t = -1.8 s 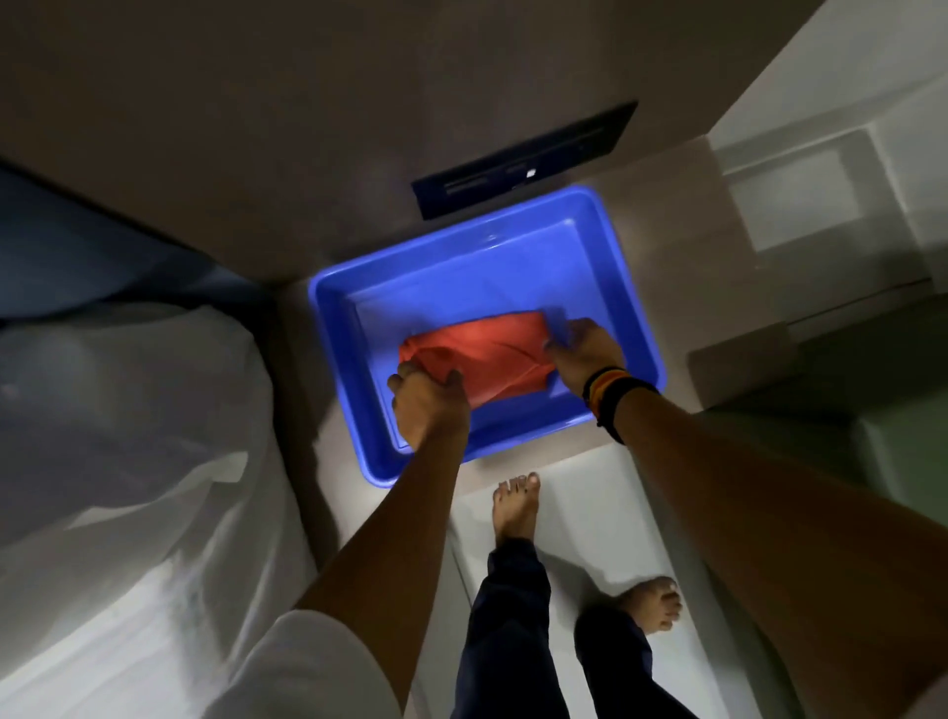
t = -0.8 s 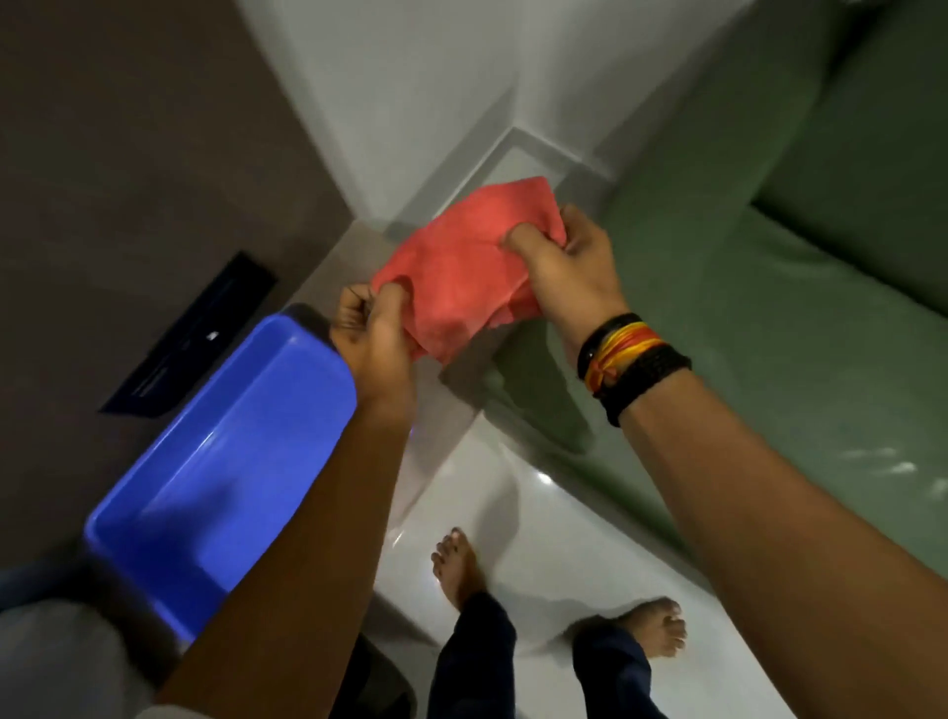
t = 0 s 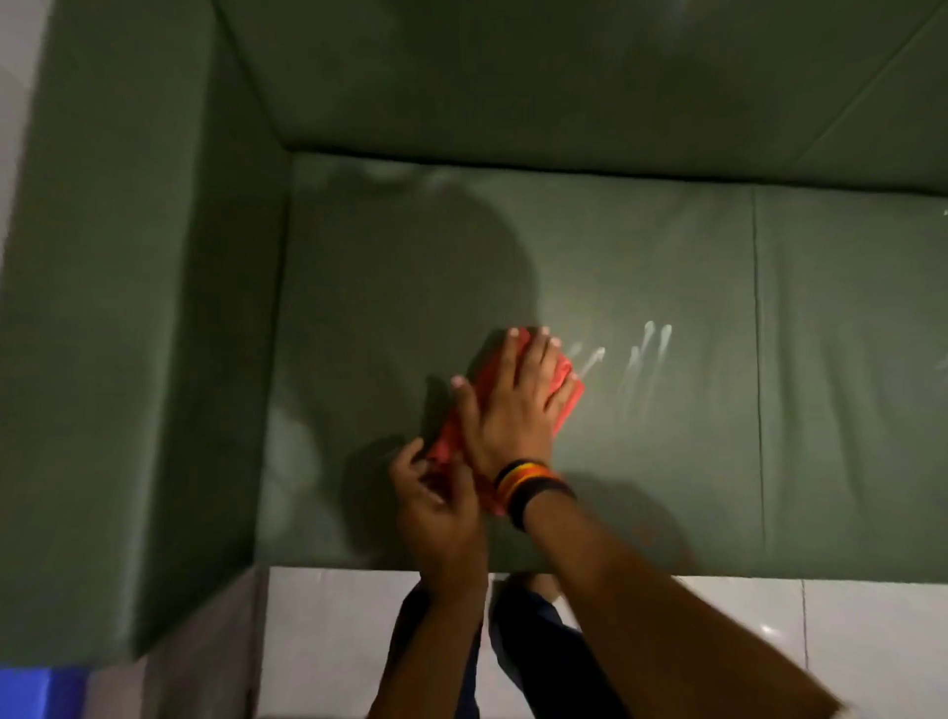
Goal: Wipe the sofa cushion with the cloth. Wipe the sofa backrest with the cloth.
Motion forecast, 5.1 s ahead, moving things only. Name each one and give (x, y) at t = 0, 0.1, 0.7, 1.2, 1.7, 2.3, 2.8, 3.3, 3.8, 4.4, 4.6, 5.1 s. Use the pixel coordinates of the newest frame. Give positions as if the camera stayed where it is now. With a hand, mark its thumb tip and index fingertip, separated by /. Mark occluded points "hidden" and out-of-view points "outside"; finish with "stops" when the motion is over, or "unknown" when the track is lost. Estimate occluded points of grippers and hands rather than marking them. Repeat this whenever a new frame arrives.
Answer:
red cloth: (504, 415) (505, 403) (600, 440) (707, 430) (742, 345) outside outside outside outside outside outside outside
left hand: (458, 451)/(423, 441) (416, 436)/(402, 419) (530, 321)/(535, 274) (537, 317)/(540, 275) (560, 319)/(565, 276) (877, 321)/(888, 278) (867, 326)/(872, 281) (867, 323)/(859, 281) (866, 328)/(865, 284) outside outside outside
right hand: (465, 378)/(517, 336) (458, 385)/(505, 339) (568, 418)/(615, 388) (685, 405)/(736, 383) (682, 333)/(707, 280) outside outside outside outside outside outside outside

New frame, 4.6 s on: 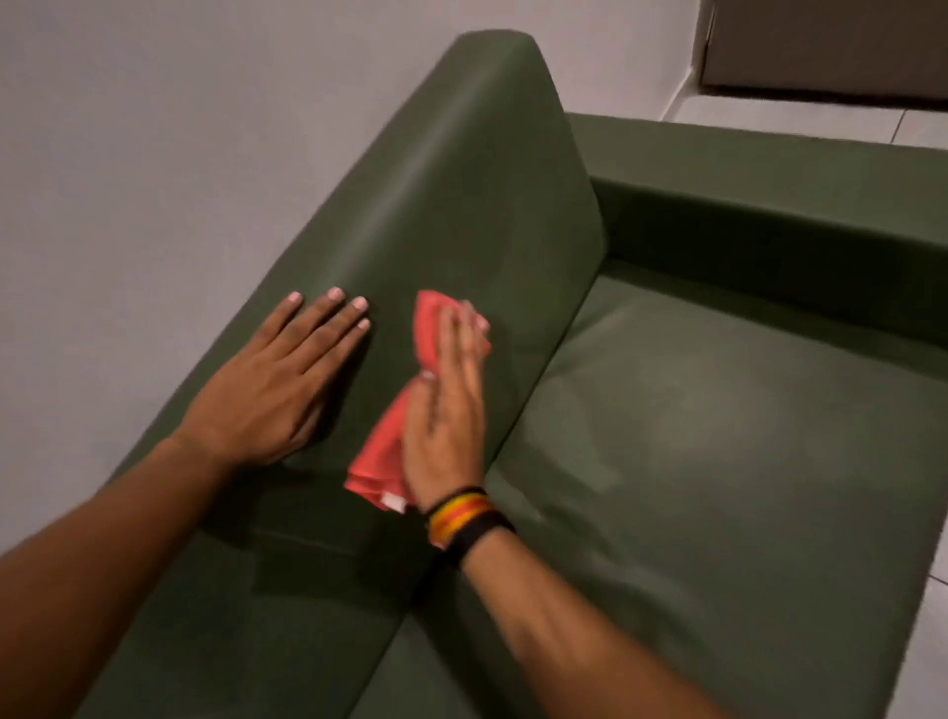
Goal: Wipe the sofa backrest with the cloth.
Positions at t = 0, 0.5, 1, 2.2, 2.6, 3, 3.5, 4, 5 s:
red cloth: (415, 408) (431, 393) (456, 426) hidden hidden outside outside outside outside
right hand: (431, 374)/(453, 315) (460, 355)/(504, 351) (502, 390)/(527, 401) unknown

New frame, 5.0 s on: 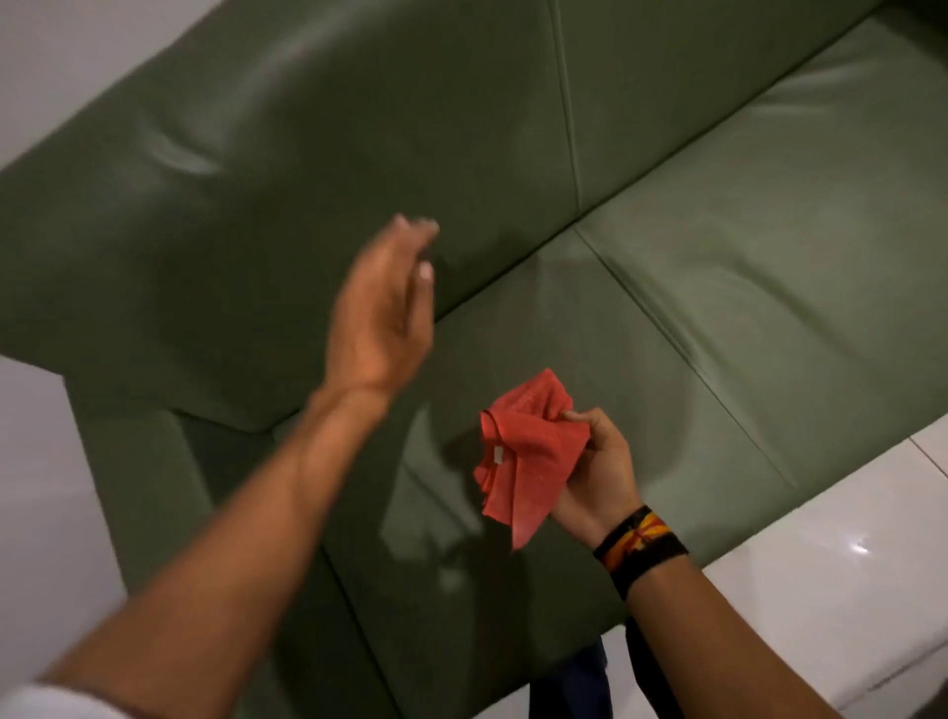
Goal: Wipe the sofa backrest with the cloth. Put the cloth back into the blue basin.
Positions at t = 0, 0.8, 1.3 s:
red cloth: (530, 452) (528, 677) outside
left hand: (420, 269)/(424, 234) outside outside
right hand: (559, 416)/(512, 404) (504, 613)/(491, 617) outside

